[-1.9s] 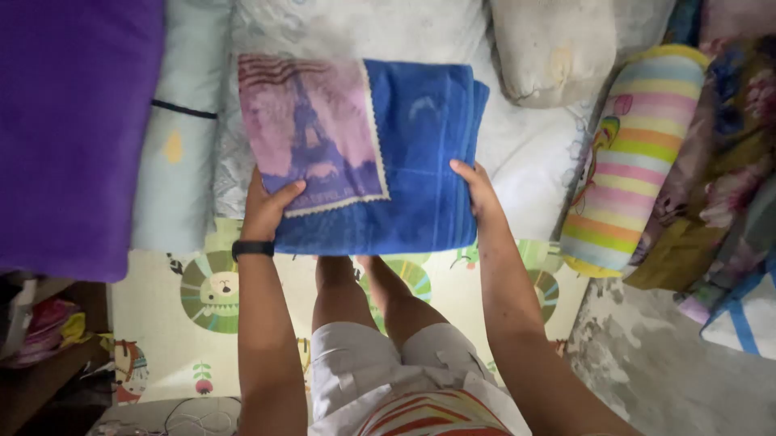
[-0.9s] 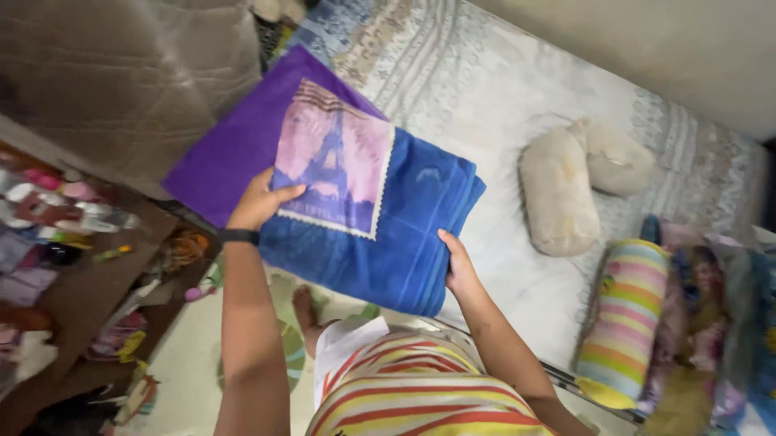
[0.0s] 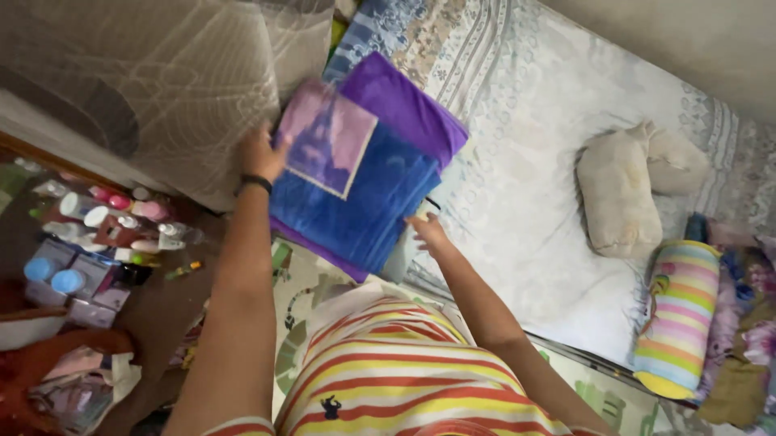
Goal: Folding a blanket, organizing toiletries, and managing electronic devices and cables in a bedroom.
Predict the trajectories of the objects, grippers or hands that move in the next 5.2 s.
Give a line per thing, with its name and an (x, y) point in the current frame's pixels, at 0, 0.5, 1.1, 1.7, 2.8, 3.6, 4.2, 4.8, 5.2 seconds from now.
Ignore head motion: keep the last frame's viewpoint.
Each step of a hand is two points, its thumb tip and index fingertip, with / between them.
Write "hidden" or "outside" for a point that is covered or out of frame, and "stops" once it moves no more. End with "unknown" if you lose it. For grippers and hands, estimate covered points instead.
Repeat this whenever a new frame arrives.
small green tube with orange cap: (183, 270) (183, 270) (183, 270) (183, 270) (183, 270) (183, 270) (183, 270) (183, 270) (73, 242)
left hand: (289, 133)/(266, 119) (352, 192)/(341, 169) (352, 232)/(336, 200) (270, 350)/(240, 320) outside outside (9, 307)/outside (23, 275)/outside (41, 265)/outside
right hand: (407, 215)/(419, 213) (381, 204)/(400, 169) (375, 227)/(389, 187) (289, 318)/(291, 271) (64, 410)/(16, 371) (14, 350)/outside (89, 263)/(87, 247) (138, 243)/(145, 237) (127, 247)/(136, 238)

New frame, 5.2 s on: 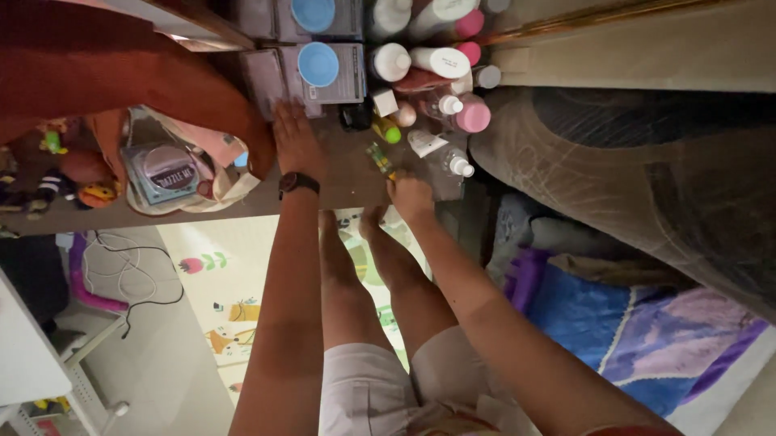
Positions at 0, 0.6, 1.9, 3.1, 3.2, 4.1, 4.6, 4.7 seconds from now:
small green tube with orange cap: (382, 161) (431, 157) (427, 133) stops
clear spray bottle: (449, 160) (449, 160) (449, 160) (439, 163) (441, 164) (438, 190) (435, 259) (435, 259)
left hand: (324, 134)/(293, 100) (302, 125)/(267, 94) (290, 112)/(231, 84) (343, 149)/(299, 122) (362, 162)/(320, 135) (389, 223)/(370, 192) (394, 325)/(370, 283) (396, 365)/(366, 320)
right hand: (387, 182)/(400, 180) (436, 173)/(446, 158) (413, 157)/(425, 135) (445, 179)/(451, 166) (447, 181)/(453, 170) (435, 208)/(452, 178) (446, 310)/(469, 270) (442, 339)/(468, 299)

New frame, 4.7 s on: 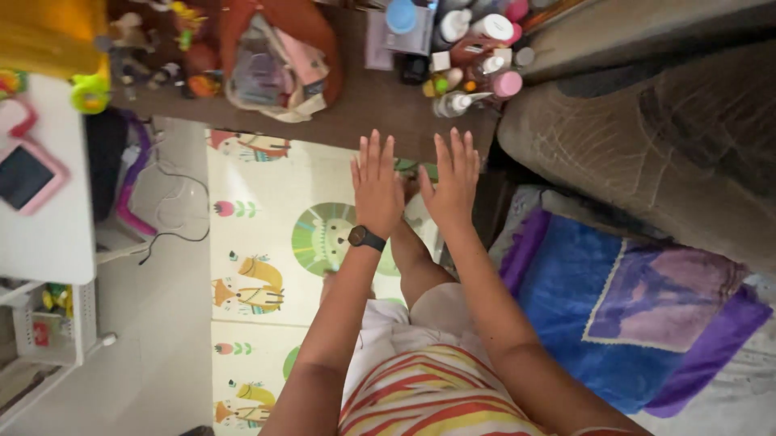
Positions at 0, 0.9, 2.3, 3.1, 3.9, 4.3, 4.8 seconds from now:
red plastic toy house: (11, 117) (11, 117) (11, 117) (11, 117) (11, 117) (11, 117) outside
left hand: (397, 176)/(388, 138) (10, 432)/outside outside outside outside outside outside
right hand: (422, 168)/(438, 135) (53, 384)/outside outside outside outside outside outside

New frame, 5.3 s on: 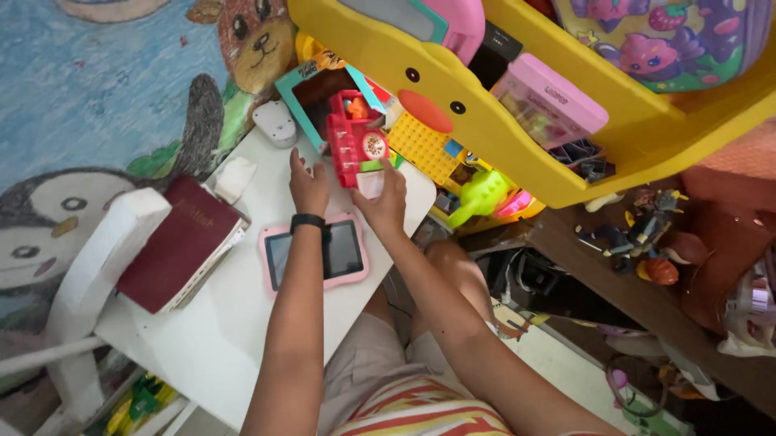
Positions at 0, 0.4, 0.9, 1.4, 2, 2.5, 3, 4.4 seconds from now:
red plastic toy house: (359, 143) (392, 107) (391, 76) hidden hidden hidden hidden (393, 96)
teal toy box: (320, 97) (341, 73) (369, 67) hidden hidden hidden hidden (370, 83)
yellow Play-Doh packet: (387, 136) (387, 136) (387, 136) (387, 136) (367, 123) (389, 150) (378, 195) (196, 429)
left hand: (318, 163)/(293, 148) (352, 118)/(330, 91) (379, 75)/(361, 47) (389, 86)/(379, 54) (379, 145)/(351, 121) (394, 174)/(372, 152) (384, 221)/(360, 200) outside
right hand: (354, 194)/(385, 158) (382, 148)/(412, 117) (405, 86)/(412, 84) (410, 81)/(418, 76) (404, 162)/(421, 143) (412, 188)/(424, 171) (383, 208)/(386, 208) (214, 419)/(210, 408)

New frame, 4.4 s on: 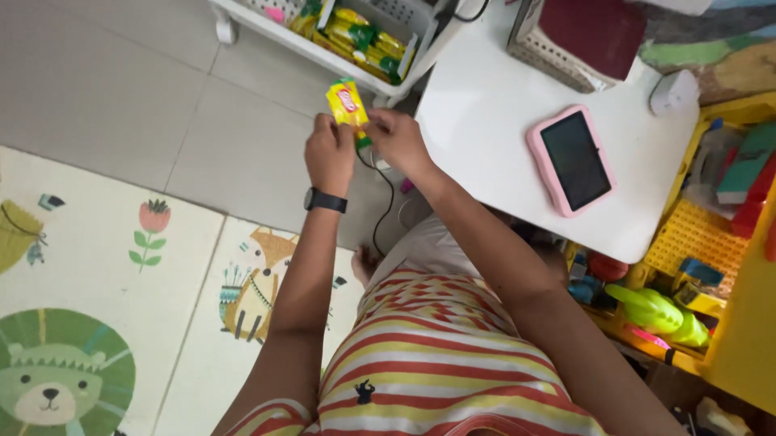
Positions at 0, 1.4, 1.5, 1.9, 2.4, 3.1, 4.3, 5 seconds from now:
yellow Play-Doh packet: (348, 110) (357, 136) stops
pink tablet: (572, 161) (554, 150) (551, 152) (557, 153) (589, 157) (618, 168) (662, 176) (679, 173)
left hand: (343, 120)/(338, 125) (491, 130)/(493, 102) (501, 129)/(499, 106) (520, 116)/(507, 112) (551, 117)/(546, 115) (564, 105)/(568, 121) (597, 86)/(606, 122) (605, 107)/(599, 120)
right hand: (365, 124)/(366, 116) (547, 175)/(586, 189) (545, 177)/(567, 191) (552, 184)/(556, 185) (573, 189)/(577, 188) (610, 194)/(648, 196) (633, 202)/(648, 196) (654, 219)/(651, 195)

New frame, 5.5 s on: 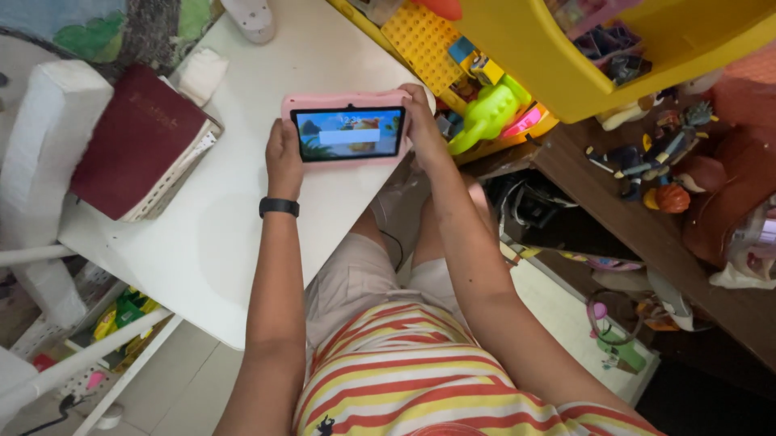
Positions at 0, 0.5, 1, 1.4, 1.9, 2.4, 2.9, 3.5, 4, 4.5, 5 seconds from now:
white charger with cable: hidden hidden hidden hidden hidden hidden (398, 175) (483, 177) (468, 172) (425, 191) (412, 213)
left hand: (288, 122)/(298, 131) (292, 137)/(286, 123) (345, 174)/(325, 147) (369, 189)/(371, 170) (369, 197)/(379, 182) (369, 190)/(376, 181) (370, 194)/(372, 185) (415, 216)/(418, 197) (389, 200)/(384, 200) (414, 210)/(409, 192) (412, 204)/(409, 199)
right hand: (406, 99)/(397, 90) (386, 113)/(396, 82) (391, 157)/(391, 138) (392, 191)/(391, 184) (378, 187)/(380, 184) (378, 184)/(380, 175) (399, 182)/(406, 164) (472, 180)/(502, 177) (458, 184)/(463, 176) (421, 207)/(429, 185) (409, 221)/(411, 208)

